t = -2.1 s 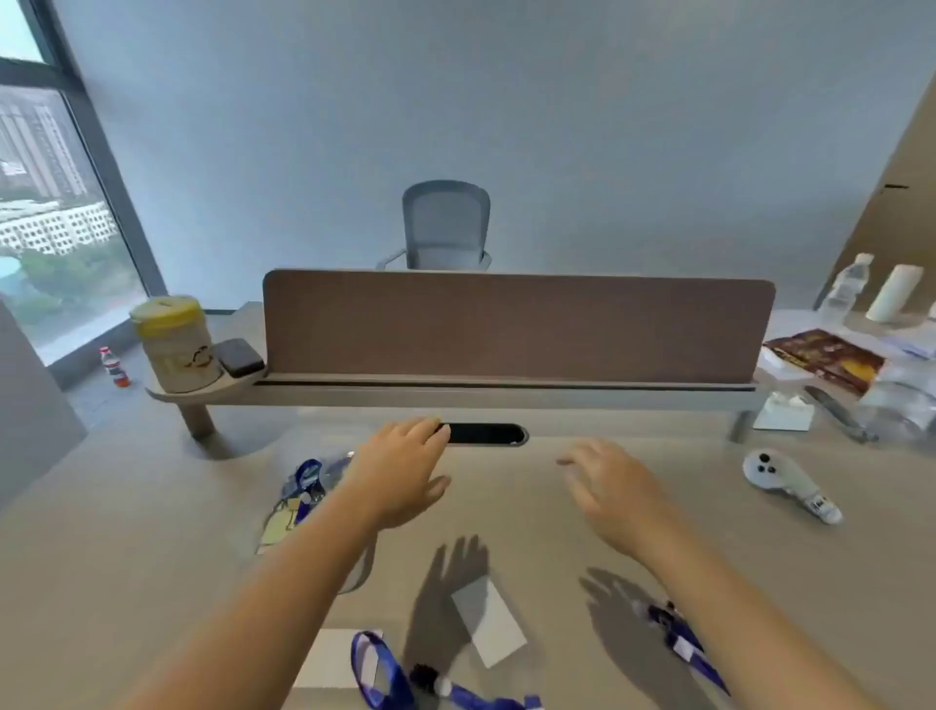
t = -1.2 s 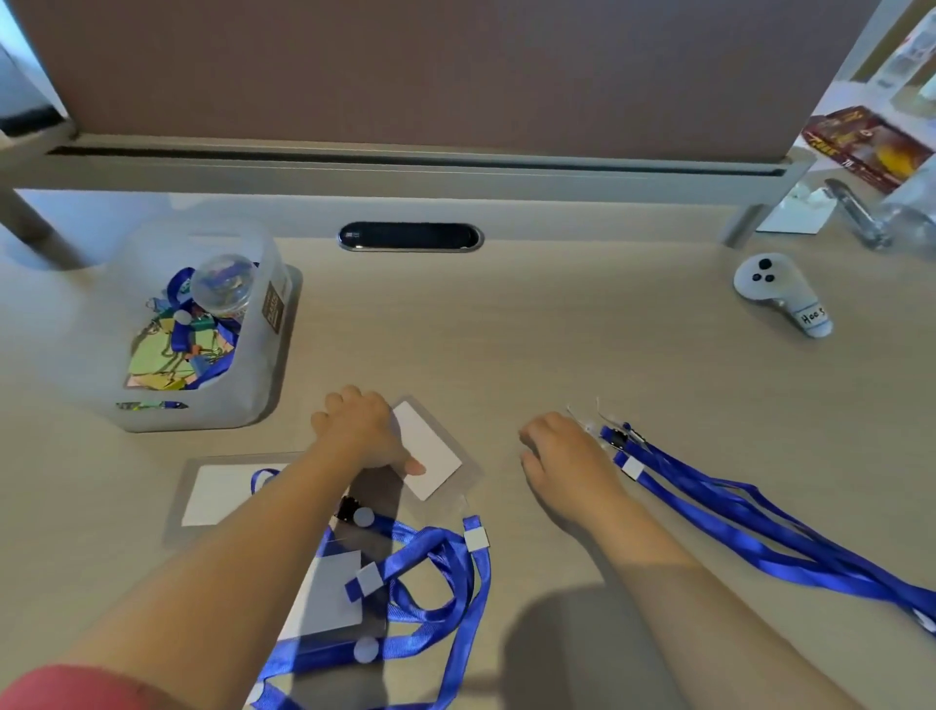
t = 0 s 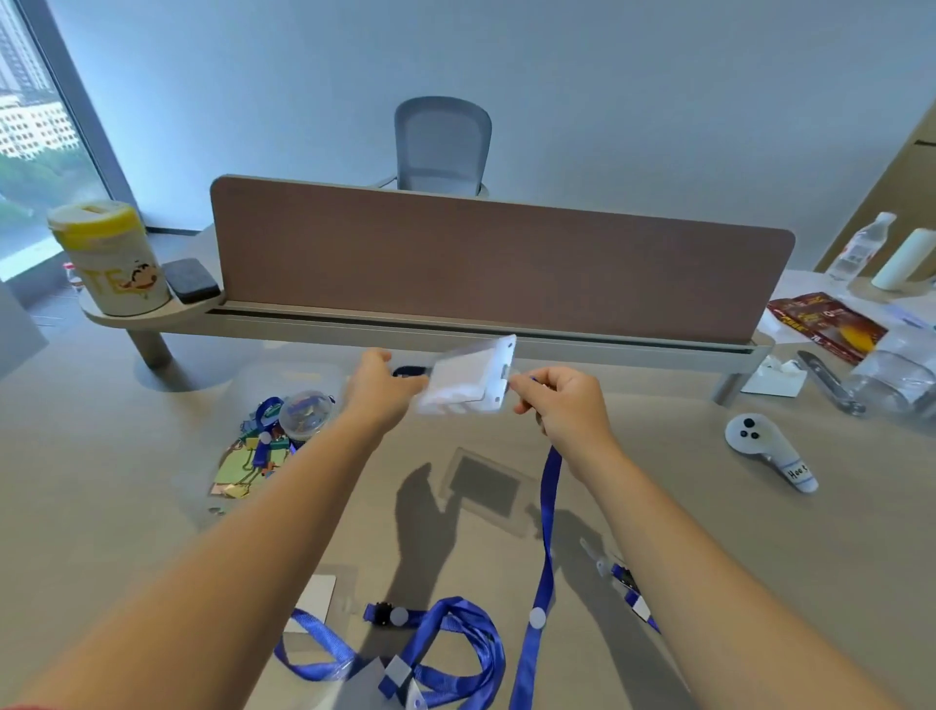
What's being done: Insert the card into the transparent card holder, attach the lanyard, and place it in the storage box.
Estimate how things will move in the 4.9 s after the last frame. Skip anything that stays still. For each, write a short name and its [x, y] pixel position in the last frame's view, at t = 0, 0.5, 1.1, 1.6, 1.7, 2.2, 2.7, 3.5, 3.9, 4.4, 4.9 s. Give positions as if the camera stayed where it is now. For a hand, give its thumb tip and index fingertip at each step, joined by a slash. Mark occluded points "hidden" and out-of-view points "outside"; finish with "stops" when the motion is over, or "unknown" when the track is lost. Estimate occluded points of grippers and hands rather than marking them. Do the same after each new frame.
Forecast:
clear card holder with white card: [468, 376] [484, 389] [447, 436] [454, 442] [455, 439] [480, 437] [466, 373] [375, 379] [391, 441] [371, 437] [279, 442]
blue lanyard with white clip: [546, 549] [536, 568] [509, 583] [502, 584] [496, 581] [524, 581] [496, 546] [427, 439] [416, 500] [409, 506] [412, 477]
left hand: [422, 371]/[389, 350] [483, 379]/[491, 357] [474, 396]/[477, 366] [469, 349]/[465, 352] [465, 349]/[464, 356] [464, 347]/[478, 359] [454, 348]/[466, 342] [359, 375]/[366, 379] [374, 436]/[378, 429] [352, 429]/[361, 418] [252, 407]/[262, 400]
right hand: [511, 372]/[513, 395] [498, 381]/[481, 404] [476, 378]/[460, 395] [478, 369]/[471, 392] [480, 367]/[471, 390] [490, 368]/[473, 385] [476, 326]/[471, 335] [487, 307]/[475, 302] [439, 483]/[433, 493] [429, 488]/[424, 490] [399, 437]/[409, 439]

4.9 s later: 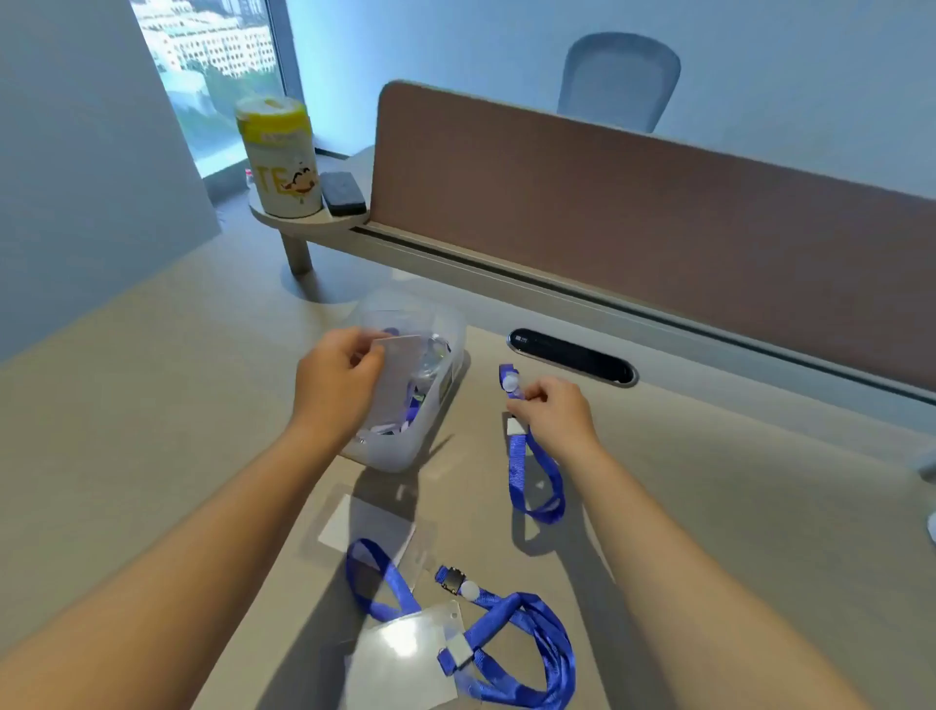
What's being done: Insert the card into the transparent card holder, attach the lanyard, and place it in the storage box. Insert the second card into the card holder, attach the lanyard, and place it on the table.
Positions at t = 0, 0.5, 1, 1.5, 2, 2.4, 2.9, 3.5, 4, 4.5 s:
clear card holder with white card: [395, 378] [259, 331] [325, 304] [483, 440] [656, 588] [630, 605] [634, 607] [677, 671] [639, 621] [610, 569]
blue lanyard with white clip: [519, 454] [377, 349] [374, 387] stops
left hand: [376, 334]/[386, 328] [235, 288]/[250, 287] [307, 305]/[325, 282] [608, 479]/[633, 459] [636, 584]/[660, 554] [606, 599]/[635, 569] [623, 585]/[651, 558] [658, 615]/[687, 621] [636, 593]/[665, 545] [588, 564]/[618, 504]
right hand: [512, 405]/[525, 411] [386, 317]/[386, 321] [414, 369]/[412, 385] [724, 583]/[717, 578] [753, 673]/[737, 662] [744, 696]/[722, 687] [726, 663]/[717, 677] [736, 636]/[726, 704] [698, 626]/[686, 680] [654, 585]/[632, 630]

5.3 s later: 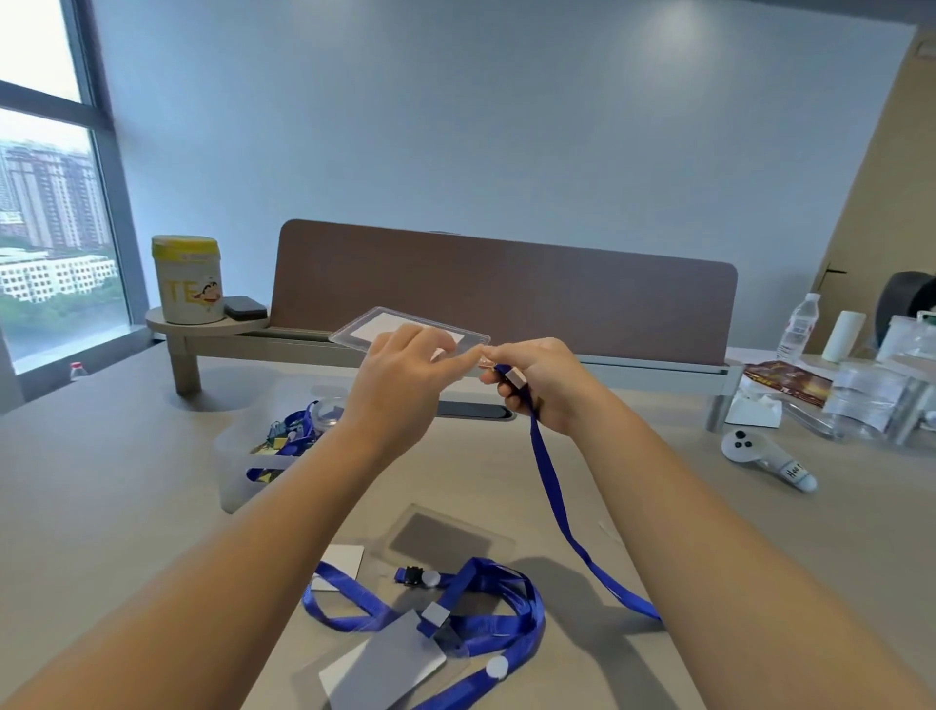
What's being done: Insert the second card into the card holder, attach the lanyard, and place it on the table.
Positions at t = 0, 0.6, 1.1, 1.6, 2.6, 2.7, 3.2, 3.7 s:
clear card holder with white card: [402, 331] [393, 350] [477, 452] [474, 486] [484, 517] [478, 498] [444, 428] [465, 368]
blue lanyard with black buckle: [560, 512] [548, 537] [547, 573] [549, 595] [542, 586] [541, 585] [553, 598] [679, 621]
left hand: [420, 394]/[462, 356] [419, 413]/[455, 377] [464, 396]/[467, 400] [463, 435]/[469, 446] [458, 447]/[461, 458] [458, 437]/[465, 464] [433, 426]/[440, 439] [465, 369]/[465, 373]
right hand: [481, 350]/[478, 368] [472, 368]/[467, 386] [467, 401]/[457, 417] [462, 438]/[451, 444] [455, 447]/[454, 463] [455, 443]/[451, 453] [489, 436]/[487, 444] [562, 427]/[503, 425]

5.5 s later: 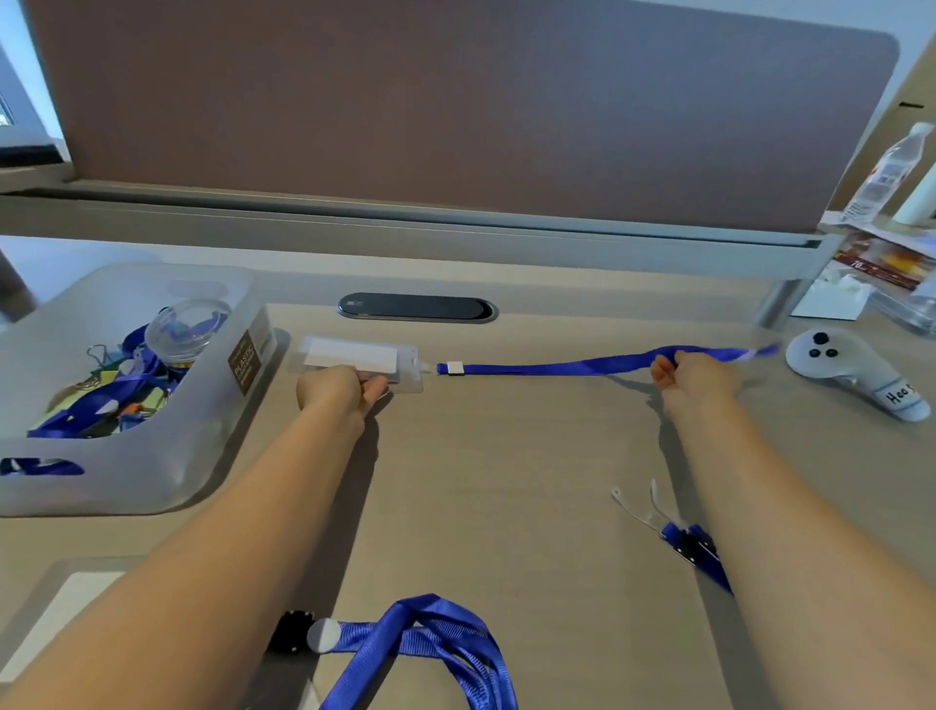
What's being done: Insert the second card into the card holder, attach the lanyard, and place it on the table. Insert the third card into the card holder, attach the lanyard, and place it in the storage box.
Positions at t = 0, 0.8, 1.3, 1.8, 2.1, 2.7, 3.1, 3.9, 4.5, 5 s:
blue lanyard with black buckle: [592, 366] [641, 448] stops
clear card holder with white card: outside outside outside [207, 703] [228, 522] [240, 547] [351, 638] [292, 661] [277, 635] [292, 490]
blue lanyard with white clip: [431, 644] [431, 644] [431, 644] [431, 644] [453, 680] [479, 702] outside outside outside outside
left hand: [357, 383]/[350, 369] [346, 386]/[333, 378] outside/[263, 608] [187, 704]/[199, 645] [86, 539]/[164, 468] [186, 554]/[180, 461] [291, 619]/[308, 497] [257, 633]/[224, 630] [198, 554]/[267, 515] [135, 551]/[199, 461]
right hand: [676, 358]/[664, 346] [659, 389]/[642, 385] [494, 583]/[489, 560] [470, 628]/[475, 584] [338, 619]/[372, 503] [305, 617]/[294, 619] [295, 586]/[249, 671] [262, 596]/[273, 588] [276, 567]/[208, 682] [315, 565]/[284, 688]

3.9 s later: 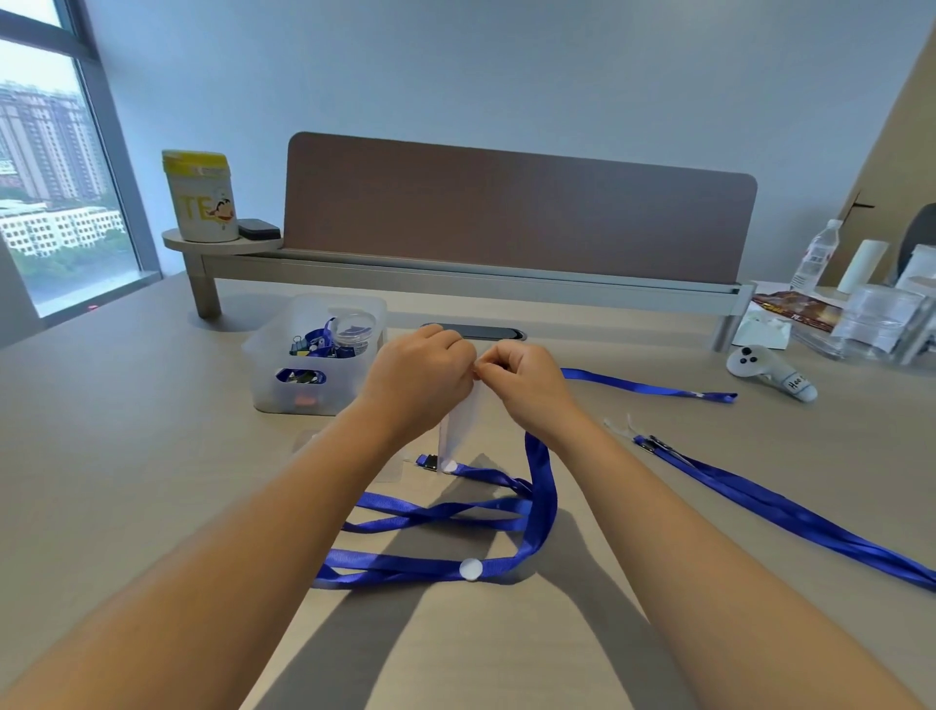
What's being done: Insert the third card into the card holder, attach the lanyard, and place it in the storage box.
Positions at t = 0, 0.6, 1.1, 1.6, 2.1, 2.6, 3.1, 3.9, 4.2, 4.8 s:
clear card holder with white card: [459, 425] [461, 401] [465, 349] [424, 341] [407, 397] [410, 425] [379, 387] [248, 309] [219, 297] [380, 310]
blue lanyard with white clip: [529, 542] [525, 536] [525, 535] [508, 499] [470, 550] [453, 531] [473, 430] [381, 305] [336, 332] [331, 338]
left hand: [465, 380]/[453, 381] [464, 333]/[474, 335] [437, 340]/[444, 325] [403, 342]/[403, 336] [386, 404]/[387, 400] [385, 431]/[385, 426] [357, 398]/[357, 396] [235, 296]/[233, 288] [204, 282]/[206, 271] [366, 313]/[371, 312]
right hand: [473, 359]/[466, 373] [479, 348]/[472, 361] [489, 352]/[494, 361] [513, 321]/[493, 289] [489, 541]/[478, 541] [485, 561]/[482, 541] [487, 433]/[485, 432] [395, 245]/[390, 243] [339, 307]/[333, 291] [475, 365]/[462, 359]

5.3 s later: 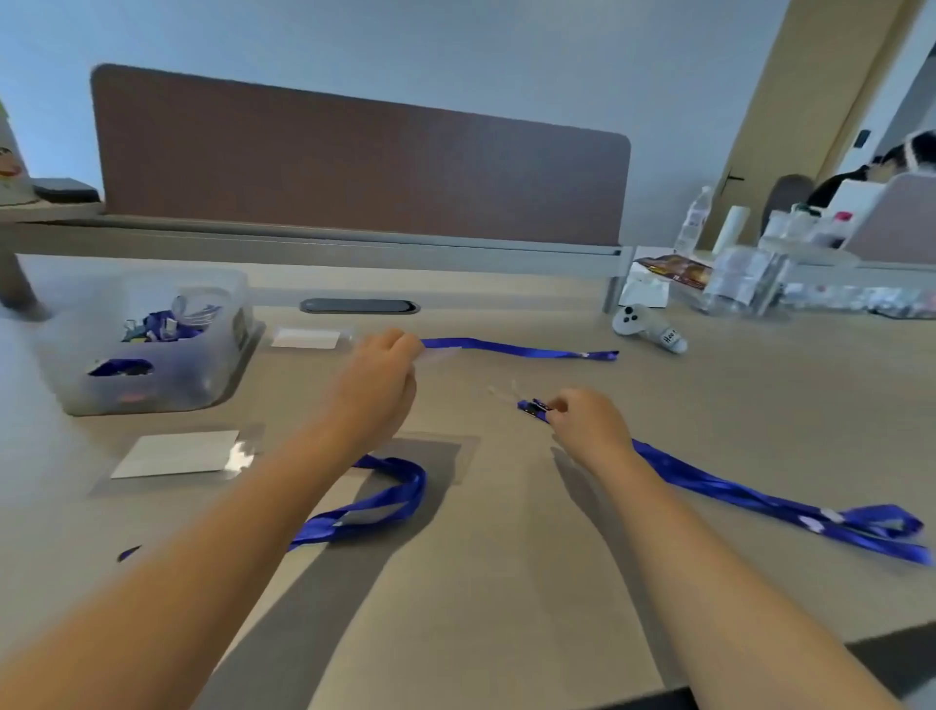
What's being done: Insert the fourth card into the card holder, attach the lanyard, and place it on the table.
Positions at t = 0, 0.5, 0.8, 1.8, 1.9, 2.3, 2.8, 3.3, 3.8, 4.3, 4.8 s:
clear card holder with white card: [343, 326] [452, 361] [452, 343] [447, 395] [450, 395] [435, 390] [431, 351] [345, 332] [428, 397] [417, 382] [418, 377]
blue lanyard with black buckle: [731, 492] [711, 482] [708, 470] [674, 471] [672, 470] [670, 471] [653, 466] [522, 462] [513, 449] [640, 461] [626, 455]
left hand: [405, 355]/[413, 351] [432, 353]/[441, 340] [439, 335]/[450, 317] [409, 353]/[416, 340] [414, 351]/[421, 340] [419, 341]/[429, 324] [418, 327]/[424, 296] [386, 388]/[417, 355] [428, 357]/[433, 332] [420, 339]/[420, 349] [413, 324]/[415, 337]
right hand: [559, 411]/[552, 424] [563, 402]/[564, 417] [563, 348]/[561, 364] [478, 351]/[468, 332] [463, 340]/[464, 330] [458, 329]/[458, 332] [458, 318]/[458, 319] [438, 344]/[430, 366] [432, 353]/[430, 362] [420, 344]/[412, 353] [422, 333]/[408, 339]

